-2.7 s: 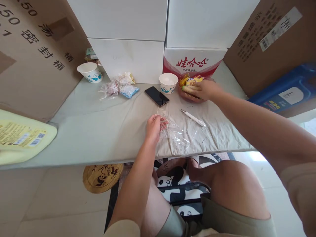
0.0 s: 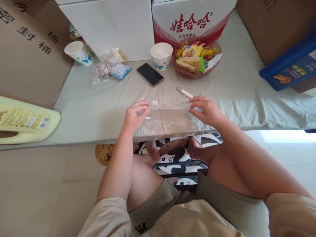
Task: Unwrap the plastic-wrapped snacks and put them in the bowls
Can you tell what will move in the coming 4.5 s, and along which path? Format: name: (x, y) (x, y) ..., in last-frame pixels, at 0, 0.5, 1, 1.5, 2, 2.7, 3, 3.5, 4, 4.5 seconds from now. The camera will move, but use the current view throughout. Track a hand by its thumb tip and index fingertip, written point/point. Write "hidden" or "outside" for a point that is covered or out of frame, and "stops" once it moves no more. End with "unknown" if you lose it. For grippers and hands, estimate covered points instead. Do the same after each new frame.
clear plastic wrap sheet: (169, 119) (167, 117) (167, 114) (167, 121) (170, 117) (172, 116) (172, 117) (174, 117) (172, 117) (173, 110)
left hand: (149, 109)/(151, 112) (141, 96)/(141, 103) (141, 97)/(141, 103) (154, 107)/(151, 101) (137, 87)/(149, 89) (165, 99)/(161, 96) (166, 107)/(160, 96) (169, 113)/(170, 102) (169, 108)/(164, 111) (169, 110)/(169, 109)
right hand: (189, 109)/(190, 112) (188, 110)/(188, 100) (190, 114)/(186, 101) (186, 132)/(181, 133) (173, 118)/(177, 121) (180, 111)/(180, 113) (180, 108)/(181, 111) (181, 113)/(181, 98) (186, 102)/(186, 107) (179, 108)/(181, 106)

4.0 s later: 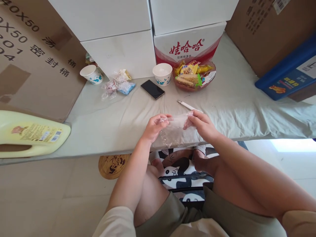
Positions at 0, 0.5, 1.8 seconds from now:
clear plastic wrap sheet: (175, 129) (176, 122) (177, 120)
left hand: (171, 121)/(167, 123) (172, 122)/(172, 121) (176, 118)/(176, 117)
right hand: (187, 114)/(188, 119) (181, 120)/(183, 118) (175, 123)/(180, 119)

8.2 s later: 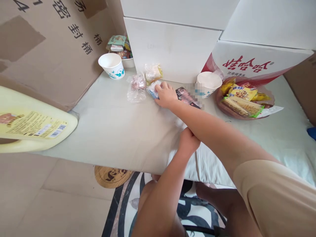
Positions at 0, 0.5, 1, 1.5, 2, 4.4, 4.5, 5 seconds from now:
blue snack packet: (155, 89) (203, 106) (204, 132) (203, 126) (204, 125) hidden (216, 142) (233, 149)
clear plastic wrap sheet: (154, 88) (202, 105) (205, 133) (203, 126) (204, 124) hidden (206, 144) (229, 160)
white utility knife: hidden hidden (245, 142) (239, 132) (225, 139) (246, 140) stops
left hand: (200, 136)/(202, 134) (210, 144)/(211, 151) (214, 134)/(202, 128) (208, 133)/(195, 121) (207, 132)/(194, 120) unknown
right hand: (157, 100)/(156, 93) (203, 119)/(206, 112) (224, 149)/(219, 140) (239, 138)/(230, 136) (228, 142)/(218, 139) (232, 177)/(221, 175) (225, 176)/(212, 172) (222, 157)/(225, 137)

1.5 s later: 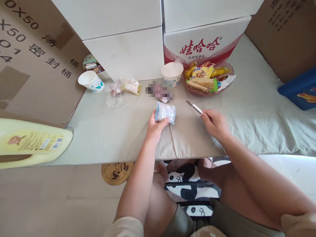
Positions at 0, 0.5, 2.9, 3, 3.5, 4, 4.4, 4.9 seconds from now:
blue snack packet: (165, 113) (164, 112) hidden (183, 124) (193, 126) (215, 114) (232, 61) (213, 74)
clear plastic wrap sheet: (167, 113) (166, 111) hidden (172, 127) (181, 134) (179, 128) (181, 133) (183, 126)
white utility knife: (198, 110) (187, 119) (201, 114) stops
right hand: (200, 115)/(196, 115) (192, 121)/(186, 121) (192, 148)/(186, 150) (189, 149)/(182, 150) (188, 135)/(187, 118) (211, 115)/(219, 101) (231, 59)/(242, 51) (219, 81)/(213, 81)

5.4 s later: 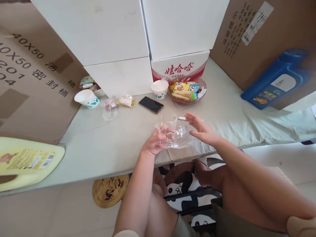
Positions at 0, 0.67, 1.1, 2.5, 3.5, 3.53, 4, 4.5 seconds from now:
clear plastic wrap sheet: (175, 134) (183, 130) (179, 134) (179, 140) (181, 132) (181, 132) (181, 136) (179, 134)
left hand: (166, 136)/(162, 131) (163, 130)/(159, 121) (159, 124)/(146, 115) (153, 120)/(151, 127) (176, 130)/(175, 127) (174, 129)/(174, 127) (166, 128)/(165, 128) (172, 129)/(165, 124)
right hand: (188, 132)/(185, 116) (196, 112)/(198, 116) (197, 116)/(199, 109) (201, 129)/(198, 125) (183, 126)/(184, 128) (183, 127)/(183, 128) (192, 129)/(189, 132) (191, 122)/(192, 111)

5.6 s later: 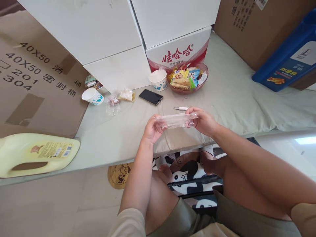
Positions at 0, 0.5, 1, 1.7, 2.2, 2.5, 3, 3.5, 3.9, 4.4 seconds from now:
clear plastic wrap sheet: (176, 121) (176, 112) (175, 112) (155, 59) hidden hidden hidden hidden hidden hidden
plastic-wrapped yellow snack: (126, 95) (126, 95) (126, 95) (126, 95) (126, 95) (126, 95) (126, 95) (131, 95) (138, 101) (177, 124)
left hand: (160, 116)/(159, 119) (166, 116)/(161, 115) (172, 105)/(169, 107) (154, 62)/(154, 60) (164, 70)/(161, 69) (166, 80)/(164, 77) (118, 89)/(121, 87) (136, 98)/(130, 97) (136, 108)/(138, 108) (167, 132)/(172, 126)
right hand: (188, 112)/(187, 115) (190, 113)/(192, 113) (192, 113)/(187, 116) (174, 116)/(173, 121) (168, 120)/(165, 124) (167, 120)/(163, 123) (162, 133)/(154, 130) (159, 135)/(151, 134) (165, 136)/(157, 135) (187, 128)/(183, 113)

